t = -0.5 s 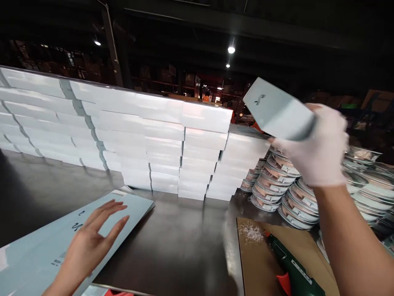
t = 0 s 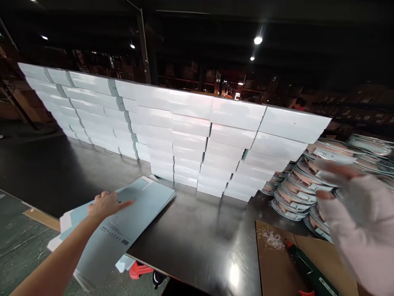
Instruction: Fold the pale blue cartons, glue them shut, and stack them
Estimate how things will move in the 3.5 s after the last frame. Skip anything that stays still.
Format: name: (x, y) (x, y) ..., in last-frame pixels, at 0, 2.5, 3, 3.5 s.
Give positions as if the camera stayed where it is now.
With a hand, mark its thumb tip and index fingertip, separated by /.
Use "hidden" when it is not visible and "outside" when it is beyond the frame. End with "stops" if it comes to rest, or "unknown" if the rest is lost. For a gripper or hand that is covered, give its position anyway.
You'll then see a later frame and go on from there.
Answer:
pale blue carton: (120, 226) (217, 281) (221, 274) (216, 277)
dark green glue gun: (313, 274) outside outside outside
left hand: (135, 189)/(119, 197) (196, 295)/(202, 258) outside/(215, 260) (199, 290)/(202, 257)
right hand: (318, 192)/(331, 167) outside unknown

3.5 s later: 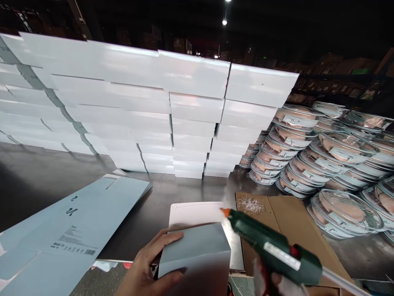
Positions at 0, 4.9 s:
pale blue carton: (196, 251) (203, 222)
dark green glue gun: (271, 247) (225, 227)
left hand: (180, 267)/(181, 236) (202, 228)/(204, 208)
right hand: (265, 259)/(254, 256) (219, 250)/(217, 250)

